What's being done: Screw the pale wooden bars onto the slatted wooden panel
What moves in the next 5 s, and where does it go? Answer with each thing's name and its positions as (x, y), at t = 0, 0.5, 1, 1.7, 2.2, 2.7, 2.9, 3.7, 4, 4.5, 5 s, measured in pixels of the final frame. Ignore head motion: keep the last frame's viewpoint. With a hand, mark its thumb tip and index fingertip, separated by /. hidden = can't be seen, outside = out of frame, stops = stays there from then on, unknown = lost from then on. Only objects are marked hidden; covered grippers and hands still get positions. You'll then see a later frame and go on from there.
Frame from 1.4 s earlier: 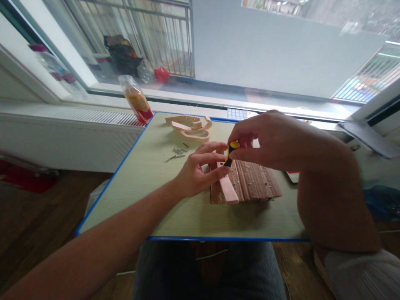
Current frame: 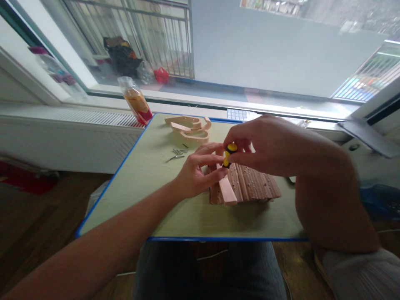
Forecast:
yellow and black screwdriver: (228, 156) (228, 159) (227, 160) (244, 137) (266, 148) (264, 149) (263, 150) (259, 151) (248, 146) stops
curved pale wooden bar: (194, 137) (194, 137) (194, 137) (194, 137) (194, 137) (194, 137) (194, 137) (194, 137) (200, 137) (204, 137) (203, 129)
left hand: (227, 171)/(231, 163) (220, 168)/(231, 163) (215, 167)/(232, 155) (212, 169)/(223, 162) (222, 169)/(230, 168) (227, 167)/(235, 168) (224, 165)/(233, 160) (195, 136)/(200, 130) (198, 142)/(200, 138) (201, 139)/(203, 137) (206, 131)/(206, 127)
right hand: (230, 158)/(233, 156) (223, 157)/(236, 152) (217, 156)/(235, 153) (238, 136)/(249, 140) (270, 144)/(270, 139) unknown

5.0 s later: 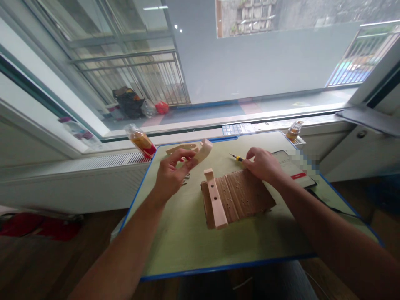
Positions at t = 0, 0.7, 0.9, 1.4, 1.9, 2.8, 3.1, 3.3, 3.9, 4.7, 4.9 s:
curved pale wooden bar: (196, 158) (222, 165) (224, 167) (241, 191) (233, 196) stops
small metal screw: hidden hidden hidden hidden hidden hidden hidden hidden (197, 155) (227, 178) (229, 179)
left hand: (197, 161)/(197, 157) (213, 180)/(218, 168) (215, 182)/(211, 163) (206, 170)/(204, 162) (209, 180)/(209, 169) (186, 170)/(189, 166) (181, 174)/(181, 174) (187, 173)/(188, 173) (199, 159)/(197, 157) (226, 184)/(226, 179) (230, 189)/(228, 180)
right hand: (245, 161)/(247, 161) (234, 159)/(234, 154) (241, 151)/(240, 151) (234, 162)/(234, 161) (227, 171)/(223, 168) (230, 174)/(224, 165) (241, 166)/(234, 159) (243, 159)/(240, 155) (236, 153)/(235, 152) (231, 175)/(232, 176) (233, 179)/(232, 182)

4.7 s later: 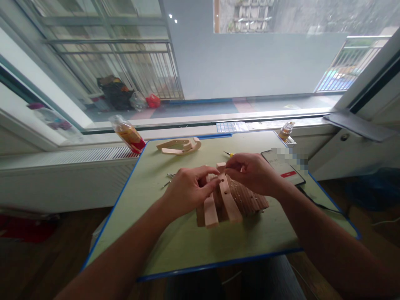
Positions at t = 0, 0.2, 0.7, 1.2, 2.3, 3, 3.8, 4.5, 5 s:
yellow and black screwdriver: (232, 156) (232, 156) (232, 156) (232, 156) (232, 156) (232, 156) (235, 158) (240, 147) (231, 156)
left hand: (220, 181)/(220, 176) (224, 186)/(222, 177) (223, 185)/(220, 182) (221, 188)/(219, 177) (224, 189)/(220, 180) (225, 191)/(219, 178) (222, 182)/(221, 179) stops
right hand: (226, 172)/(226, 173) (227, 176)/(226, 179) (224, 178)/(222, 180) (222, 179)/(227, 183) (224, 181)/(225, 184) (227, 182)/(227, 184) (237, 163)/(240, 162) (244, 151)/(242, 150) (237, 158)/(233, 159)

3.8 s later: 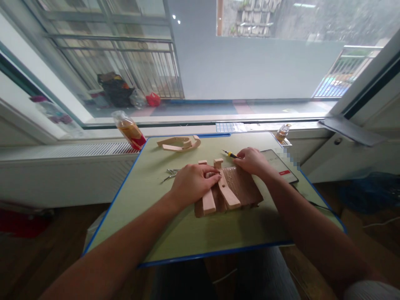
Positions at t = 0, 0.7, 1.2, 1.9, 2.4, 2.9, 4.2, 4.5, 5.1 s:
yellow and black screwdriver: (233, 156) (237, 141) (229, 150) (221, 157) stops
right hand: (235, 160)/(237, 160) (241, 146)/(239, 145) (235, 153)/(230, 154) (230, 157)/(226, 158) (227, 158)/(223, 160) (225, 161)/(222, 160) (219, 159)/(219, 158) (222, 162)/(218, 159) (225, 163)/(218, 159)

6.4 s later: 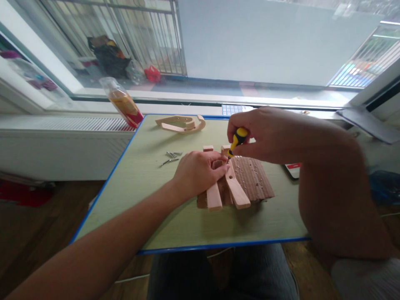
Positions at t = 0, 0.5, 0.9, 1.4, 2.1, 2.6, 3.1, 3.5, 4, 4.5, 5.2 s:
yellow and black screwdriver: (236, 142) (235, 141) (235, 140) (237, 139) (238, 139) (235, 138) (234, 140) (231, 136) (237, 131) (242, 127) (244, 127)
curved pale wooden bar: (233, 180) (233, 181) (234, 180) (235, 179) (234, 177) (234, 178) (235, 179) (236, 178) (239, 185) (240, 171) (241, 174)
left hand: (226, 166)/(225, 162) (227, 166)/(226, 161) (225, 164)/(225, 162) (220, 158)/(220, 155) (226, 167)/(226, 163) (225, 166)/(225, 162) (223, 166)/(221, 167) (226, 166)/(223, 165) (221, 163)/(224, 159) (230, 163)/(231, 154) (230, 164)/(231, 157)
right hand: (241, 149)/(238, 147) (231, 144)/(236, 138) (240, 148)/(237, 145) (235, 148)/(239, 143) (241, 144)/(237, 143) (232, 141)/(235, 140) (238, 146)/(227, 142) (233, 139)/(226, 136) (242, 142)/(229, 141) (243, 129)/(241, 132) (247, 130)/(237, 132)

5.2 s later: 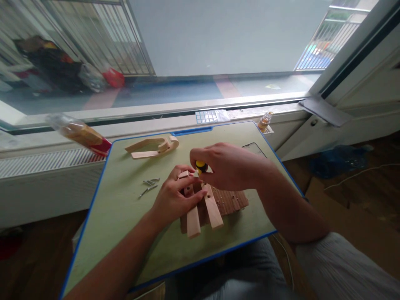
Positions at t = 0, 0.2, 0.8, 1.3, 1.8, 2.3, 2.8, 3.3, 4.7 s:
yellow and black screwdriver: (201, 168) (191, 171) (196, 157) (200, 157) (198, 158) (198, 159) (196, 159) (194, 160) (200, 159)
curved pale wooden bar: (210, 201) (210, 201) (210, 190) (209, 188) (207, 190) stops
left hand: (202, 190)/(202, 182) (199, 191)/(200, 185) (203, 180)/(201, 173) (202, 179)/(202, 170) (201, 182)/(200, 176) stops
right hand: (203, 173)/(197, 172) (195, 175)/(190, 172) (196, 162)/(193, 159) (200, 161)/(195, 159) (196, 162)/(196, 159) (195, 164)/(195, 162) (198, 162)/(193, 161) (193, 164)/(191, 161) (199, 167)/(198, 162)

